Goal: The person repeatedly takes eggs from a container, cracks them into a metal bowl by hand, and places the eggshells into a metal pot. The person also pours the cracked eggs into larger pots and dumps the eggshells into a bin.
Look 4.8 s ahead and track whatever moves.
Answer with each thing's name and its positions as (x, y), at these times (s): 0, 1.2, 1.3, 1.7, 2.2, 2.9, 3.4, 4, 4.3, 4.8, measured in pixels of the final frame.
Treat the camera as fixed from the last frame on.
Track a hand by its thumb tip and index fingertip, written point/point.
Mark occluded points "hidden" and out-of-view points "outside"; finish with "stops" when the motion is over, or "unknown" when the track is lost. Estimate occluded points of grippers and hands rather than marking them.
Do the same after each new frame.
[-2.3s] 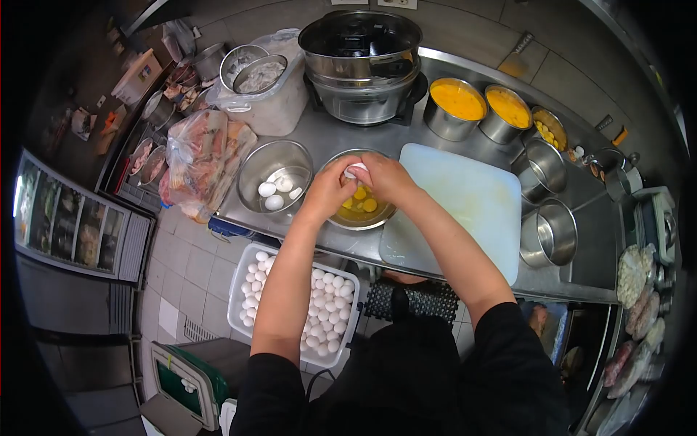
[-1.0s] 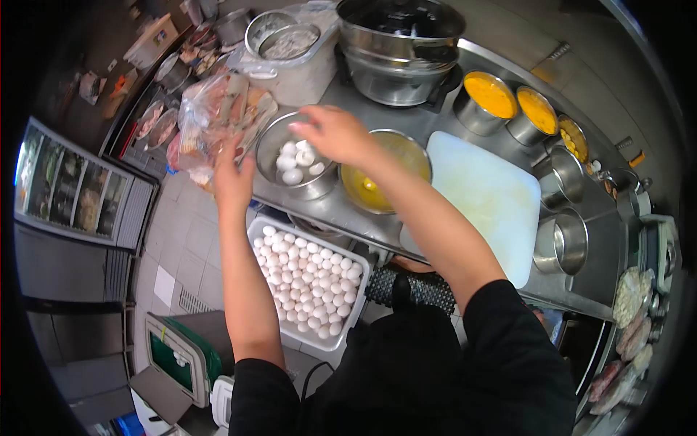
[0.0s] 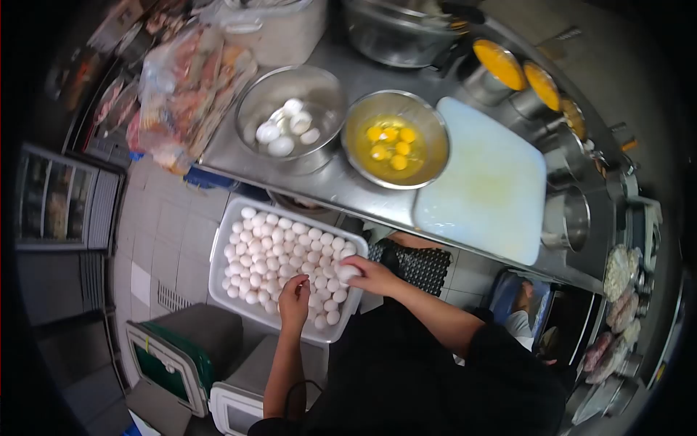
white egg: (347, 272) (432, 133) (431, 133) (436, 125) (405, 126) (389, 130) (388, 141) (378, 153) (371, 157) (273, 116)
left hand: (307, 281)/(307, 275) (440, 145)/(439, 120) (436, 144)/(440, 119) (376, 105)/(389, 77) (303, 238)/(297, 221) (305, 310)/(307, 302) (308, 305)/(309, 298) (308, 309)/(308, 302) stops
right hand: (349, 280)/(342, 260) (443, 113)/(431, 120) (441, 116)/(433, 120) (434, 124)/(423, 114) (403, 136)/(402, 114) (390, 139)/(392, 119) (391, 149)/(392, 128) (382, 161)/(380, 140) (375, 161)/(374, 142) (283, 86)/(289, 56)

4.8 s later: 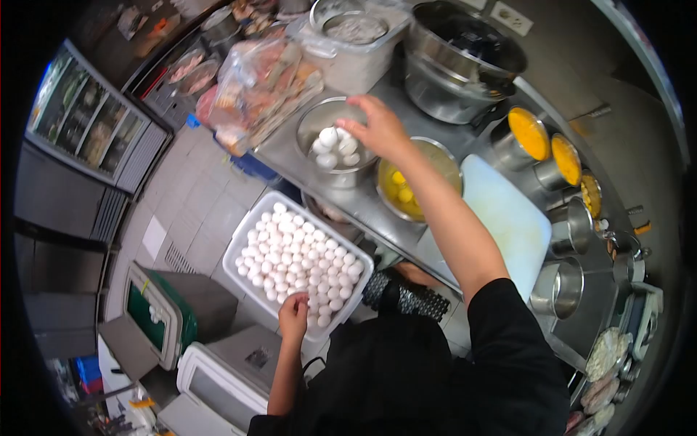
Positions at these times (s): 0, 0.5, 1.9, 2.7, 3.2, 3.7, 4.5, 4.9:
white egg: hidden hidden (437, 212) (354, 124) (325, 132) stops
white egg: hidden hidden (487, 230) (450, 178) (438, 179) (436, 171) hidden hidden
left hand: (303, 297)/(305, 292) (297, 267)/(294, 259) (468, 210)/(462, 212) (394, 129)/(372, 112) (443, 190)/(446, 165) (431, 184)/(446, 159) (282, 258)/(283, 255) (326, 286)/(328, 276)
right hand: (342, 117)/(351, 95) (316, 281)/(312, 272) (480, 228)/(486, 213) (452, 167)/(447, 163) (448, 161)/(433, 172) (429, 169)/(440, 156) (345, 276)/(344, 272) (340, 280)/(341, 273)

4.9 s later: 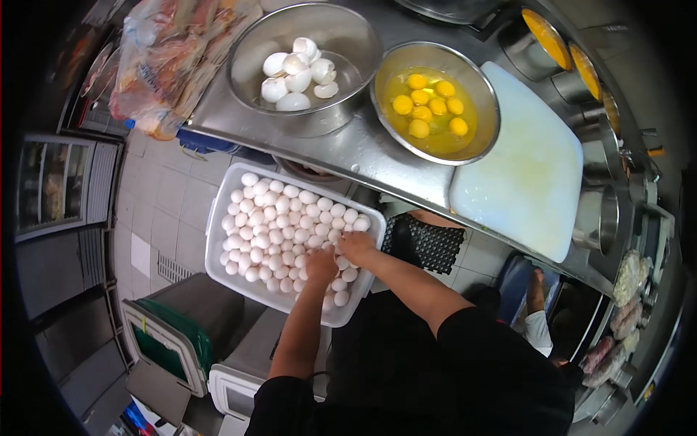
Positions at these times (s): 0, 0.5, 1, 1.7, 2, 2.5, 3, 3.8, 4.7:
white egg: hidden (411, 248) (520, 185) (461, 61) (345, 39) hidden hidden hidden hidden
white egg: hidden (480, 261) (558, 201) (526, 102) (499, 105) (476, 100) outside hidden hidden
left hand: (333, 259)/(331, 246) (427, 253)/(416, 229) (532, 189)/(517, 174) (492, 66)/(451, 40) (375, 37)/(328, 1) (482, 115)/(489, 78) (263, 22)/outside (282, 261)/(273, 251) (401, 249)/(384, 232)
right hand: (347, 248)/(346, 239) (478, 271)/(480, 243) (552, 203)/(560, 183) (512, 102)/(521, 68) (514, 76)/(486, 85) (487, 77)/(474, 82) outside (311, 280)/(303, 267) (447, 288)/(437, 263)

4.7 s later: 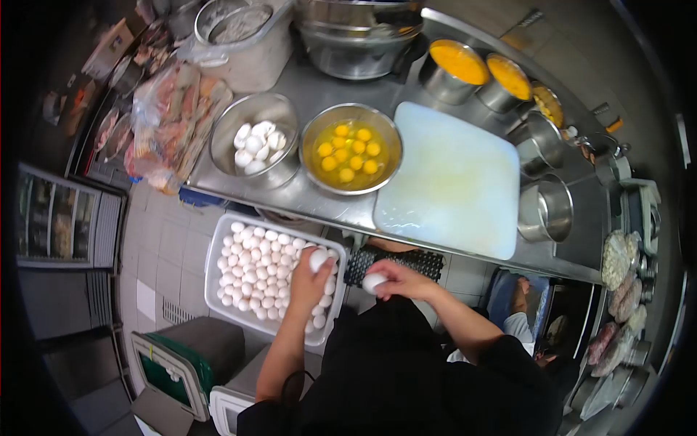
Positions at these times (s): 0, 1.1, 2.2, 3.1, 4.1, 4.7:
white egg: (319, 261) (347, 139) (249, 122) stops
white egg: (375, 282) (384, 129) (347, 134) hidden hidden hidden
white egg: hidden hidden hidden hidden (402, 221) (376, 158)
white egg: hidden hidden hidden hidden (451, 216) (399, 154)
left hand: (331, 259)/(320, 249) (372, 129)/(368, 130) (348, 146)/(351, 119) (254, 287)/(249, 280) (412, 224)/(397, 203) (375, 139)/(384, 151)
right hand: (376, 288)/(368, 270) (379, 138)/(369, 119) (347, 120)/(356, 119) (292, 291)/(285, 283) (442, 220)/(457, 198) (388, 155)/(386, 138)

